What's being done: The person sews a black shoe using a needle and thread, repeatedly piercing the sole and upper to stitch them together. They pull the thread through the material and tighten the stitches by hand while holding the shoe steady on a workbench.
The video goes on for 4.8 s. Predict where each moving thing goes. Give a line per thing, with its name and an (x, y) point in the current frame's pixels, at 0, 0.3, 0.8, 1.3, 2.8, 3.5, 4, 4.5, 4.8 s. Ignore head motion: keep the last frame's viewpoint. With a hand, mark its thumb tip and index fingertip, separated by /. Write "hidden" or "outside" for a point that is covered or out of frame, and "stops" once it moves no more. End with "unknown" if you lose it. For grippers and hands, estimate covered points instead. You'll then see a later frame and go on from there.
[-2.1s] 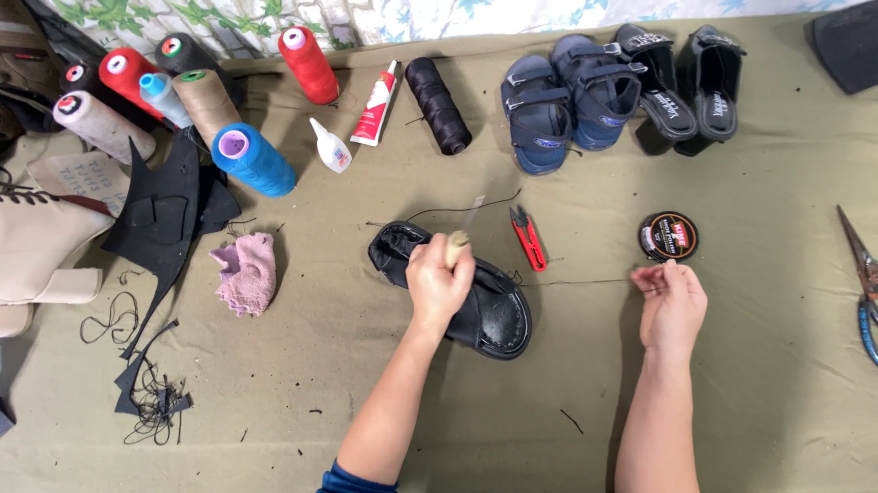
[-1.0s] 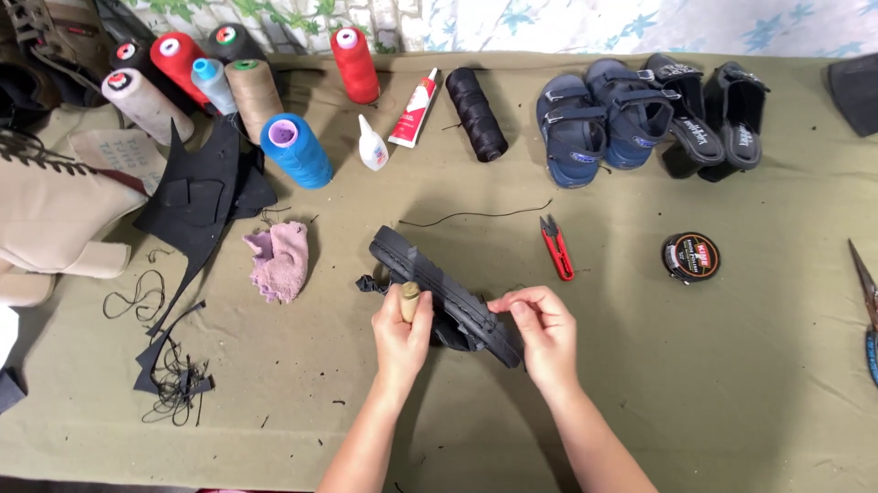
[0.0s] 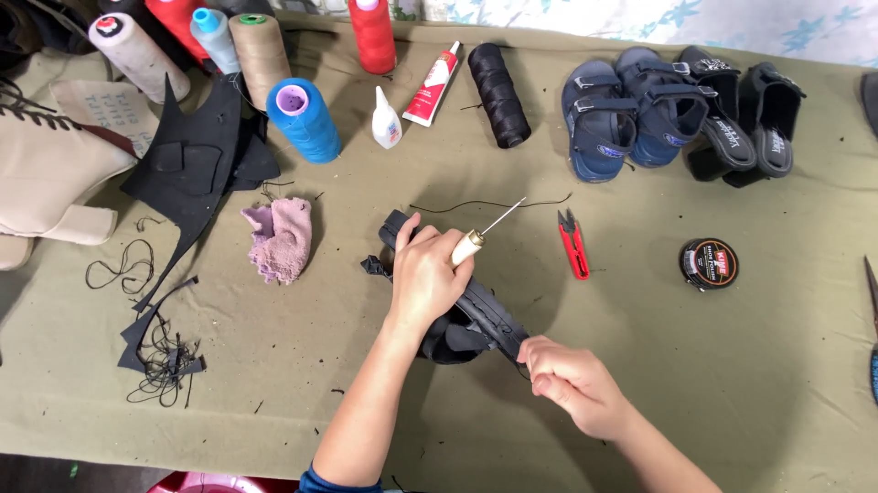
black thick-soled sandal: (460, 299) (461, 299) (462, 302) (466, 305) (448, 293) (447, 293) (451, 296) (418, 267) (464, 313)
wooden-handled sewing awl: (475, 240) (474, 239) (479, 244) (478, 245) (463, 394) (470, 396) (448, 364) (460, 319) (467, 291)
black stitching thread: (523, 370) (521, 377) (564, 392) (644, 350) (584, 312) stops
left hand: (463, 250)/(458, 259) (465, 252)/(456, 264) (463, 260)/(454, 267) (469, 257)/(453, 271) (463, 407)/(468, 410) (464, 403)/(487, 415) (448, 374)/(434, 390) (498, 320)/(491, 341) (483, 287)/(474, 297)
right hand: (536, 374)/(548, 397) (547, 384)/(559, 405) (622, 448)/(620, 461) (821, 394)/(792, 402) (493, 359)/(512, 329) (492, 361)/(512, 330) (499, 358)/(516, 327) (503, 361)/(500, 348) (513, 350)/(503, 334)

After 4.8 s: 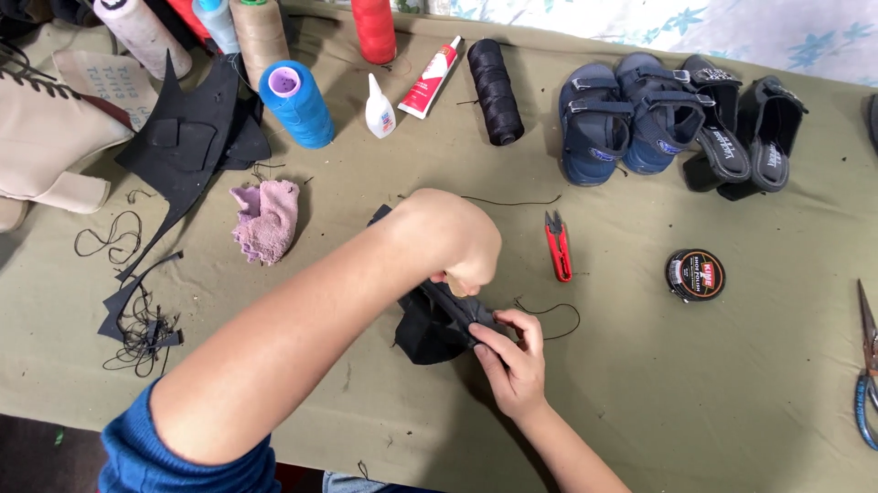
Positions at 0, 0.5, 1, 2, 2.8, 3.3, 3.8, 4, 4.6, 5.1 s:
black thick-soled sandal: (439, 304) (458, 285) (453, 274) (455, 266) (465, 264) (463, 262) (458, 268) stops
wooden-handled sewing awl: (437, 279) (453, 231) (457, 270) (463, 324) (451, 365) (444, 322) stops
black stitching thread: (562, 314) (562, 314) (562, 314) (562, 314) (580, 316) (576, 315) (574, 312) (569, 308) (523, 304) (521, 297)
left hand: (451, 275)/(441, 284) (460, 257)/(437, 247) (461, 279)/(454, 259) (481, 336)/(468, 329) (485, 363)/(486, 369) (471, 333)/(473, 337) (460, 333)/(464, 335) stops
right hand: (485, 344)/(475, 327) (503, 325)/(502, 303) (496, 329)/(494, 309) (500, 322)/(509, 297) (510, 326)/(510, 296) (506, 318)/(515, 289) (513, 330)/(526, 303) (528, 325)/(532, 317) (550, 331)/(550, 354) (577, 315)/(561, 333)

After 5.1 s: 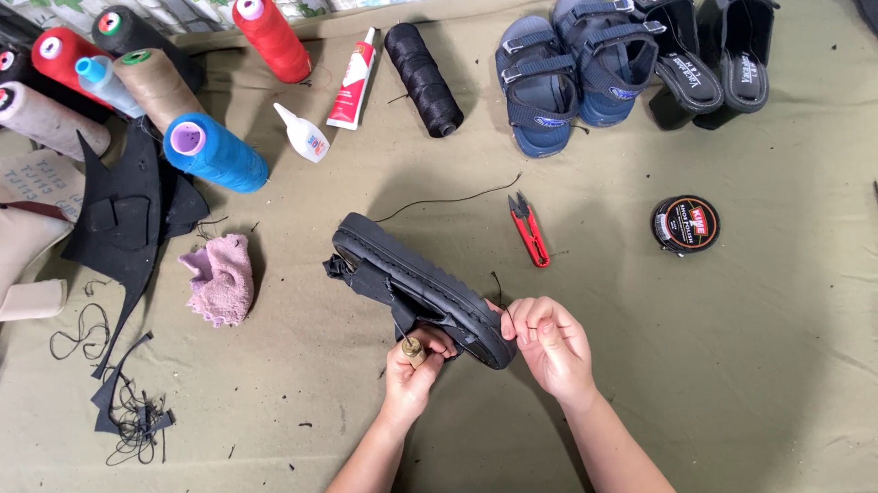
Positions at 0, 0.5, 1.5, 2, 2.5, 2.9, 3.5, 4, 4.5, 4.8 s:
black thick-soled sandal: (421, 290) (424, 292) (436, 282) (421, 275) (421, 272) (424, 278) (425, 282) stops
wooden-handled sewing awl: (412, 348) (415, 350) (407, 290) (456, 279) (454, 281) (463, 286) (454, 290) stops
black stitching thread: (499, 294) (501, 299) (506, 309) (500, 321) (502, 325) (505, 332) (503, 343) (509, 371) stops
left hand: (440, 353)/(442, 356) (441, 356)/(446, 358) (423, 298)/(440, 306) (444, 297)/(439, 300) (442, 300)/(435, 303) (449, 303)/(439, 307) (443, 309)/(433, 313) stops
right hand: (544, 320)/(533, 341) (535, 320)/(535, 344) (533, 350)/(522, 364) (522, 355)/(519, 374) (536, 341)/(525, 370) (538, 366)/(526, 384) (539, 385)/(530, 404) (516, 421)/(516, 431) stops

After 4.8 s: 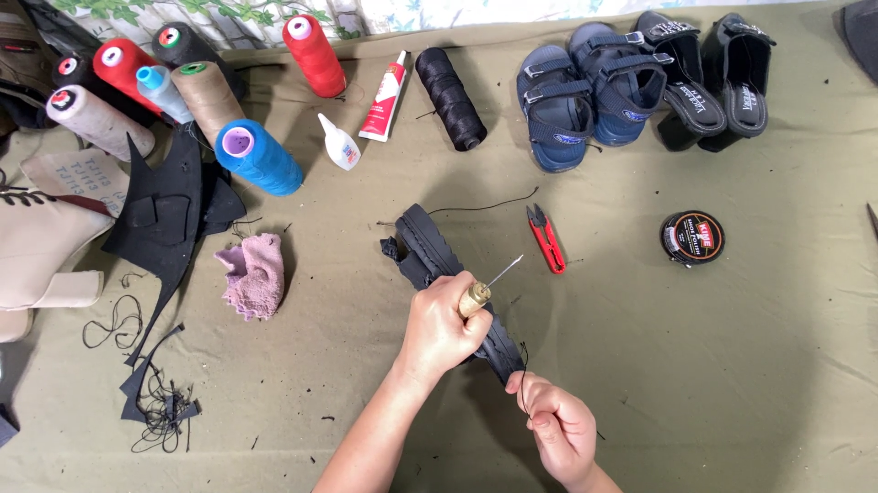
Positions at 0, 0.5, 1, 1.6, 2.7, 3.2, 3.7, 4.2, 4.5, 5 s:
wooden-handled sewing awl: (477, 293) (474, 281) (429, 329) (426, 309) (370, 267) (369, 264) (371, 320) (416, 374) stops
black stitching thread: (524, 375) (551, 287) (535, 293) stops
left hand: (466, 314)/(459, 314) (476, 304)/(477, 307) (454, 335)/(458, 346) (452, 319)/(453, 328) (395, 269)/(402, 255) (397, 268)/(402, 257) (369, 324)/(386, 311) (420, 389)/(418, 350) stops
right hand: (537, 412)/(537, 430) (609, 267)/(588, 276) (493, 347)/(519, 298) (491, 350)/(511, 301) (459, 367)/(481, 327) (461, 368)/(483, 328) (468, 368)/(491, 325) (472, 366)/(484, 325) stops

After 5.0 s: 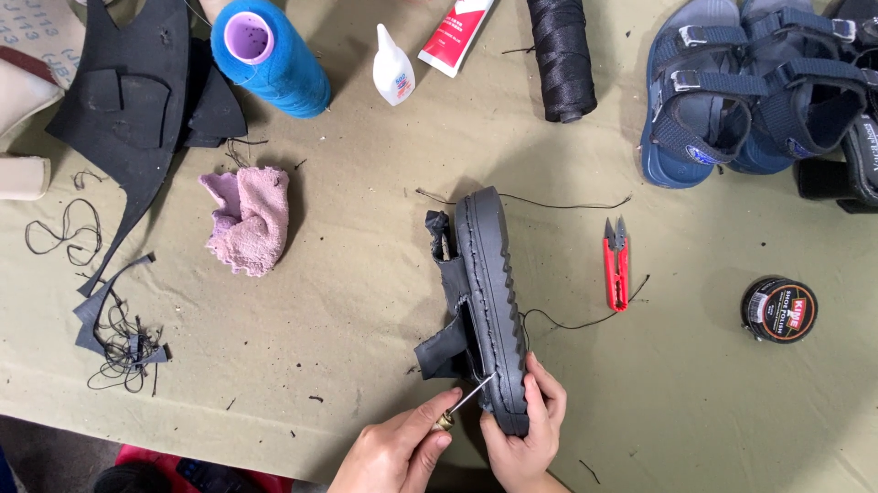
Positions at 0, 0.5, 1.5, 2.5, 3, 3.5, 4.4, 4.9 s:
black thick-soled sandal: (483, 310) (484, 308) (488, 305) (483, 306) (481, 307) (482, 306) (482, 290) (468, 227)
wooden-handled sewing awl: (446, 418) (446, 419) (467, 410) (461, 418) (460, 418) (467, 416) hidden hidden
left hand: (446, 438)/(453, 391) (444, 435)/(455, 386) (466, 430)/(468, 384) (464, 436)/(468, 391) (455, 435)/(479, 403) (469, 435)/(470, 394) (487, 375)/(490, 395) (555, 374)/(563, 355)

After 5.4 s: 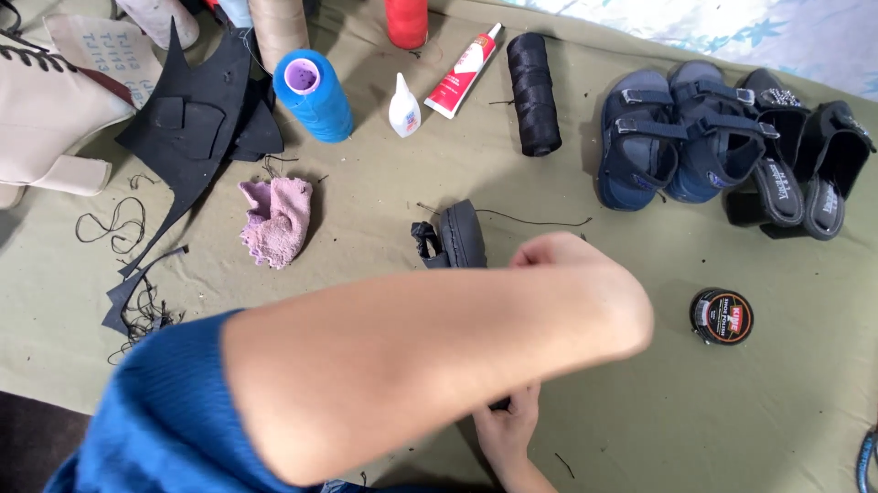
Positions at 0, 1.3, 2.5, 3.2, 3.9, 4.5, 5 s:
black thick-soled sandal: (461, 246) (476, 302) (469, 309) (462, 308) (475, 307) (467, 314) (471, 307)
wooden-handled sewing awl: hidden (467, 372) (447, 314) (409, 304) (416, 298) (412, 318) (419, 375)
left hand: (556, 334)/(543, 347) (455, 353)/(491, 343) (468, 344)/(453, 337) (435, 315)/(422, 314) (438, 310)/(439, 305) (427, 324)/(432, 319) (429, 387)/(414, 372)
right hand: (475, 390)/(491, 399) (492, 388)/(519, 345) (478, 391)/(503, 351) (476, 389)/(504, 347) (478, 387)/(514, 342) (486, 401)/(515, 354) (482, 395)/(508, 353)

